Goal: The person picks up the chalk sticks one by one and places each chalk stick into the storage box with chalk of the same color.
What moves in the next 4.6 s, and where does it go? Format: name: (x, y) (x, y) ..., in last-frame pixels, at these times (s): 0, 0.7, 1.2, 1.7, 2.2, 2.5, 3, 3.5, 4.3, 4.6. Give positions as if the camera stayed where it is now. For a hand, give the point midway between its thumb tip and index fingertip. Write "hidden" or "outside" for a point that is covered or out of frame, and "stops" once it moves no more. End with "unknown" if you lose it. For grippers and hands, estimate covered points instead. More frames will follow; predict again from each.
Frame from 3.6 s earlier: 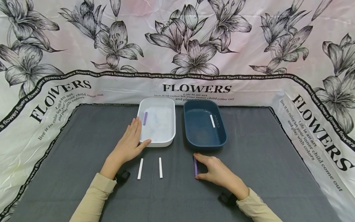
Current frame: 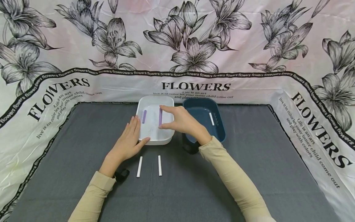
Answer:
purple chalk stick: (160, 117) (155, 106) (152, 101) (152, 102) (153, 105) (153, 108) (153, 111) (154, 114) stops
right hand: (162, 116) (157, 104) (155, 100) (155, 101) (155, 104) (156, 106) (155, 110) (156, 115) stops

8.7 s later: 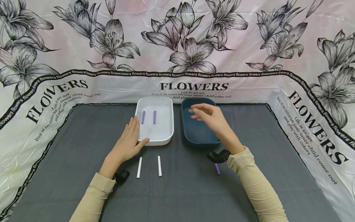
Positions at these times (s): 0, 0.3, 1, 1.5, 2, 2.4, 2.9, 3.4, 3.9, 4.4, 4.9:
purple chalk stick: (217, 167) (217, 167) (217, 167) (217, 167) (217, 167) (216, 165) (213, 165) (205, 164) (194, 166) (184, 167) (177, 165)
right hand: (195, 108) (208, 121) (222, 140) (221, 149) (217, 163) (216, 163) (214, 164) (206, 163) (195, 165) (185, 165) (177, 163)

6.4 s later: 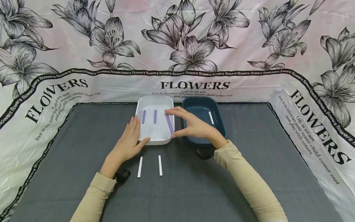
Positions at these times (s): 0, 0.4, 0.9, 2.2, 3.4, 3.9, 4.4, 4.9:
purple chalk stick: (170, 125) (167, 112) (166, 105) (166, 110) hidden hidden hidden hidden
right hand: (171, 123) (169, 111) (167, 105) (167, 111) (168, 115) stops

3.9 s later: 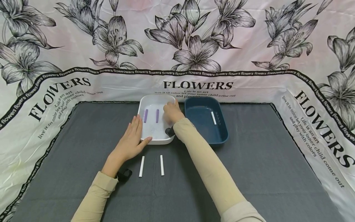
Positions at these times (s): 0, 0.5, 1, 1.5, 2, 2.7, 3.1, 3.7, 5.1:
right hand: (170, 116) (171, 116) (171, 117) (166, 117) (164, 110) (166, 106) (174, 111) (195, 117) (213, 133)

